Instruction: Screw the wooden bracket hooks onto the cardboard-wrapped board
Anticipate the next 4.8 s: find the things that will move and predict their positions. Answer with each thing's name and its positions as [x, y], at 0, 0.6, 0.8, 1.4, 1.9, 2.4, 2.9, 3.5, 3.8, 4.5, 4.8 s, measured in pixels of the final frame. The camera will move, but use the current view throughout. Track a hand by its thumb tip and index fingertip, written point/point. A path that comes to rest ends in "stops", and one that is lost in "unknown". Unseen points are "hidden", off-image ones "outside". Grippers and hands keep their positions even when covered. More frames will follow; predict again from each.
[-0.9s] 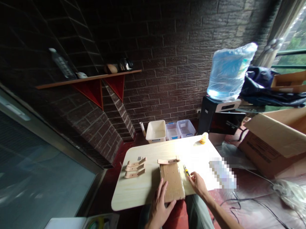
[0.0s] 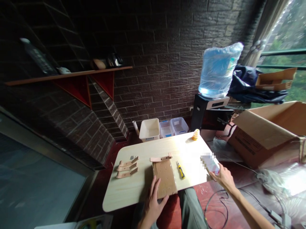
yellow and black screwdriver: [180, 170] [180, 170] [180, 170] [180, 170] [180, 170] [180, 170] [167, 172] [168, 178] [174, 180] [171, 199] [165, 210]
smartphone with lit screen: [211, 163] [192, 169] [187, 169] [184, 168] [178, 168] [176, 170] [176, 173] stops
cardboard-wrapped board: [164, 177] [165, 178] [164, 179] [160, 178] [156, 179] [156, 179] [152, 183] [151, 188] [152, 190] [152, 192] [152, 194]
wooden bracket hook: [161, 158] [161, 158] [161, 160] [156, 159] [153, 160] [153, 160] [149, 165] [147, 168] [148, 171] [148, 172] [147, 174]
left hand: [164, 194]/[160, 179] [163, 196]/[159, 179] [162, 197]/[158, 180] [157, 196]/[153, 179] [154, 197]/[150, 181] [153, 199]/[149, 182] [149, 205]/[145, 187] [148, 213]/[144, 193] [149, 216]/[145, 195] [149, 218]/[146, 197] [149, 219]/[145, 198]
right hand: [212, 172]/[218, 164] [193, 178]/[197, 170] [186, 178]/[191, 171] [183, 177]/[188, 171] [178, 176]/[183, 170] [174, 177]/[180, 170] [167, 182]/[165, 181] [169, 178]/[170, 175] [179, 179]/[178, 178] [175, 198]/[172, 189] [167, 210]/[166, 196]

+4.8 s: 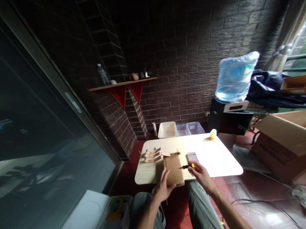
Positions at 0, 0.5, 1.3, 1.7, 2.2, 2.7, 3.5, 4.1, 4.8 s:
yellow and black screwdriver: [187, 167] [170, 152] [159, 121] [158, 124] [159, 124] [157, 126] [156, 125] [156, 127] [156, 127]
wooden bracket hook: [171, 154] [169, 153] [167, 151] [167, 150] stops
left hand: [173, 184]/[169, 170] [171, 185]/[166, 169] [168, 153]/[165, 147] [167, 151]/[167, 149] stops
right hand: [189, 168]/[188, 164] [181, 157]/[181, 153] [166, 140]/[167, 140] [166, 141]/[168, 141] [168, 141]/[169, 141] [167, 142]/[166, 142] [166, 142]/[164, 142] [167, 144]/[164, 144] [166, 144]/[164, 145]

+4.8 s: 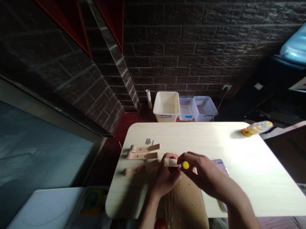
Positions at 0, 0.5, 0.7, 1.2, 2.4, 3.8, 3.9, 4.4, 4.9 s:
right hand: [183, 167]/[179, 169] [182, 166]/[178, 170] [185, 169]/[176, 169] [184, 168]/[177, 166] [185, 165]/[178, 166] [190, 164]/[182, 160] [191, 164]/[182, 162] [190, 167]/[183, 164] [190, 167]/[181, 164]

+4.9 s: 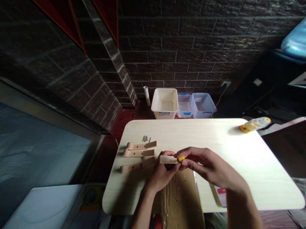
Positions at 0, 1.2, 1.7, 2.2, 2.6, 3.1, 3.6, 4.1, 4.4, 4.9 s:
yellow and black screwdriver: [181, 160] [182, 159] [194, 153] [198, 155] [199, 155] [194, 160] [189, 164] [190, 165] [191, 165] [193, 170]
wooden bracket hook: [174, 160] [174, 159] [177, 159] [178, 159] [178, 158] [176, 163] [177, 164] [176, 165] stops
left hand: [180, 165]/[176, 157] [179, 164]/[177, 157] [180, 163]/[177, 158] [180, 163]/[177, 158] [180, 163]/[177, 158] [178, 168]/[176, 162] [178, 168]/[176, 162] [178, 170]/[177, 165] stops
right hand: [185, 165]/[177, 162] [183, 166]/[177, 160] [197, 160]/[191, 152] [201, 161]/[195, 154] [201, 161]/[195, 158] [199, 166]/[196, 174] [196, 164]/[195, 166] [195, 167]/[198, 172] [195, 168]/[197, 166] [196, 169]/[192, 165]

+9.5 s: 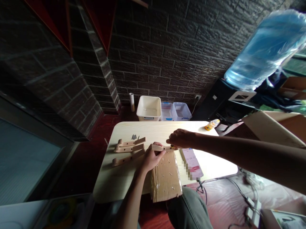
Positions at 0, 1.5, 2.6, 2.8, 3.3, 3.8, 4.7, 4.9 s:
right hand: [173, 143]/[172, 144] [175, 148]/[171, 141] [175, 145]/[175, 147] [173, 147]/[173, 144] [175, 145]/[172, 144] [173, 147]/[172, 142] [169, 148]/[171, 143] [175, 148]/[171, 145]

